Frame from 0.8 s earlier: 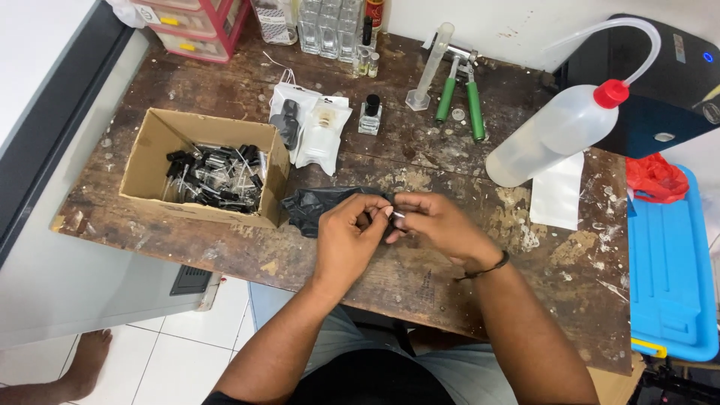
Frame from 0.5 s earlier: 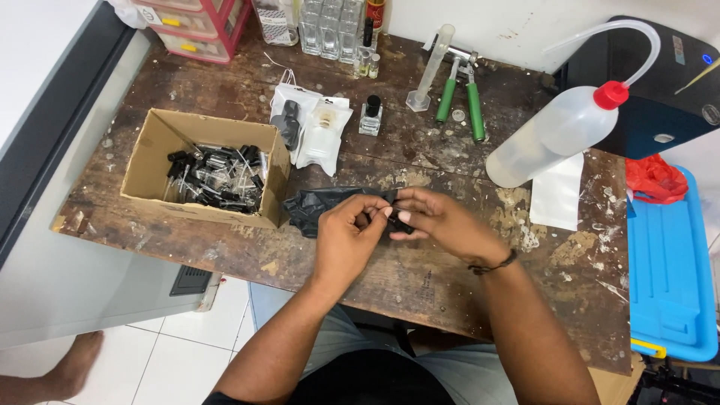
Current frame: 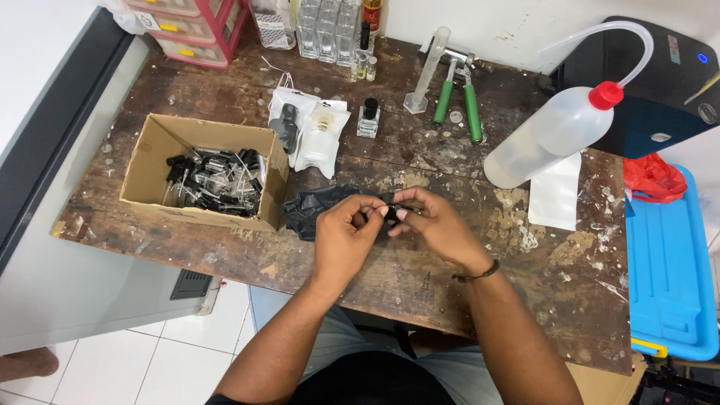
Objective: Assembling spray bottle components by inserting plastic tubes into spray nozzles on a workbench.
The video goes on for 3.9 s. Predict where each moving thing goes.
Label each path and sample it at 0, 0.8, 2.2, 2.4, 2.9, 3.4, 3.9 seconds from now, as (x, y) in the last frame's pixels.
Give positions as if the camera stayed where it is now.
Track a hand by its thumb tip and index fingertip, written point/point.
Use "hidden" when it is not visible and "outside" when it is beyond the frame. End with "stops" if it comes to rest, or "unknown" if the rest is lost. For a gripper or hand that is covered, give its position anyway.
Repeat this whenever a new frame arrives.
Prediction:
black plastic bag: (322, 206) (314, 203) (389, 249) (390, 239) (394, 234) (395, 269) (393, 257)
left hand: (378, 210)/(382, 208) (369, 205)/(371, 202) (389, 256)/(389, 214) (387, 246)/(387, 211) (387, 256)/(389, 206) (395, 262)/(396, 227) (388, 257)/(389, 224)
right hand: (402, 216)/(392, 198) (403, 218)/(403, 203) (437, 257)/(441, 241) (409, 259)/(419, 220) (400, 248)/(414, 233) (384, 263)/(399, 212) (389, 270)/(392, 229)

